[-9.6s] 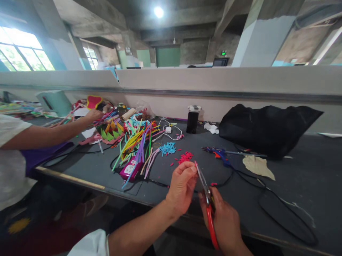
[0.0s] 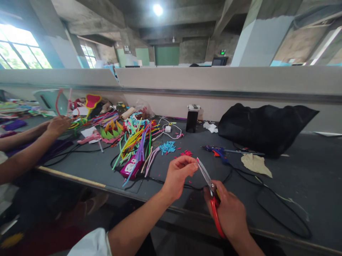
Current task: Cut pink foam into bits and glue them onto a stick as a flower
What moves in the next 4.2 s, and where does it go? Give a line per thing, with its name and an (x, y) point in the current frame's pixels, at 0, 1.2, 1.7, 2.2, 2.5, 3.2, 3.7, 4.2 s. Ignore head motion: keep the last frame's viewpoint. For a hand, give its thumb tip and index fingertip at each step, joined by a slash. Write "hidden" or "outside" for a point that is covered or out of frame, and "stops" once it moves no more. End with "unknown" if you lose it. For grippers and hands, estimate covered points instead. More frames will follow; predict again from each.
red and yellow handled scissors: (212, 191) hidden (235, 192) (230, 187) (216, 190) (209, 191) stops
small pink piece: (197, 161) (210, 185) (214, 196) (214, 193) (195, 162) stops
left hand: (199, 165)/(198, 167) (208, 190)/(208, 189) (213, 194)/(213, 193) (209, 187)/(210, 190) (197, 167)/(195, 169) stops

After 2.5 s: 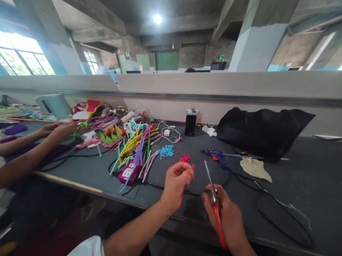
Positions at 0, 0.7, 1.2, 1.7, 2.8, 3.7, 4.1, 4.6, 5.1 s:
red and yellow handled scissors: (214, 196) (207, 197) (205, 197) (207, 198) (205, 203) (216, 198) (225, 198) (229, 199) (229, 196)
small pink piece: (193, 167) (194, 169) (191, 167) (192, 169) (193, 169) (198, 175) (203, 184) (208, 193) (196, 183)
left hand: (194, 172)/(192, 174) (195, 174)/(192, 175) (192, 171)/(190, 173) (193, 173)/(191, 175) (195, 174)/(193, 176) (198, 180)/(196, 181) (206, 197)/(207, 200) (209, 193)/(207, 196) (212, 197)/(207, 199)
right hand: (204, 194)/(207, 192) (201, 196)/(205, 194) (200, 196)/(203, 193) (201, 196)/(204, 194) (204, 201)/(204, 197) (208, 194)/(205, 194) (213, 195)/(209, 197) stops

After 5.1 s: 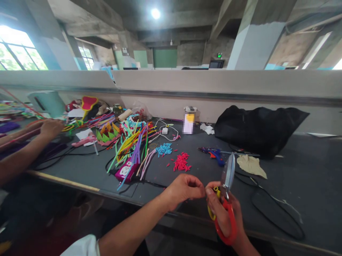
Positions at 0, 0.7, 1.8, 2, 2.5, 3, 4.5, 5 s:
red and yellow handled scissors: (225, 193) (227, 174) (218, 169) (218, 169) (218, 169) (218, 169) (218, 169) (224, 178)
small pink piece: (193, 181) (179, 170) (173, 170) (173, 170) (174, 171) (174, 171) (173, 171) (176, 167)
left hand: (208, 194)/(204, 195) (180, 174)/(178, 176) (176, 172)/(171, 176) (176, 171)/(171, 176) (177, 171)/(172, 176) (176, 171)/(172, 176) (175, 172)/(171, 176) (176, 170)/(174, 172)
right hand: (208, 192)/(205, 192) (230, 184)/(228, 179) (186, 140)/(187, 138) (185, 138)/(187, 138) (185, 137)/(186, 136) (187, 140)/(187, 137) (192, 140)/(190, 140) (233, 188)/(232, 180)

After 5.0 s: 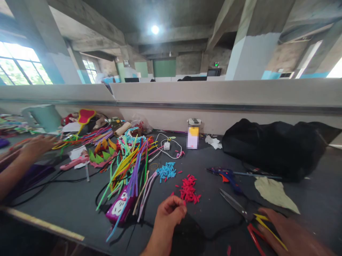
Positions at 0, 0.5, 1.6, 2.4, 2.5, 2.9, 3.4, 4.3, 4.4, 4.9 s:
red and yellow handled scissors: (248, 217) (250, 221) (225, 232) (223, 234) (223, 234) (223, 234) (221, 235) (240, 233) (242, 233) (235, 228)
small pink piece: (185, 203) (193, 197) (197, 198) (196, 197) (196, 197) (198, 199) (197, 198) hidden hidden hidden
left hand: (186, 208)/(184, 210) (192, 200)/(191, 202) (199, 202)/(197, 203) (198, 203)/(198, 205) (198, 204)/(197, 205) (199, 203)/(198, 205) (199, 203)/(198, 205) (213, 236)/(217, 242) (213, 238)/(219, 244) (217, 241)/(219, 250)
right hand: (261, 232)/(256, 217) (270, 245)/(266, 228) (223, 244)/(223, 222) (223, 247)/(222, 224) (223, 246)/(222, 224) (227, 251)/(220, 227) (223, 249)/(220, 225) (227, 239)/(231, 218) (229, 239)/(232, 218) (229, 237)/(229, 220)

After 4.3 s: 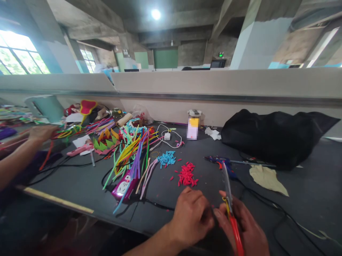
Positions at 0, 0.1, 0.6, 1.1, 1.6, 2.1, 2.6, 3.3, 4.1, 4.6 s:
red and yellow handled scissors: (229, 206) (231, 206) (226, 203) (225, 204) (224, 206) (223, 205) (212, 207) (213, 210) (215, 208) (224, 208)
left hand: (206, 211)/(210, 215) (206, 212)/(211, 216) (209, 214)/(211, 221) (208, 215)/(210, 218) (209, 219)/(210, 220) (194, 187)/(191, 186) (192, 184)/(189, 185) (193, 185)/(191, 185) (190, 184)/(188, 185) (188, 182)/(187, 184)
right hand: (218, 213)/(223, 196) (220, 212)/(224, 196) (220, 212)/(221, 199) (219, 210)/(220, 196) (219, 214)/(217, 198) (219, 212)/(220, 196) (211, 216)/(211, 201) (213, 218)/(211, 203) (214, 216)/(214, 203) (223, 216)/(223, 202)

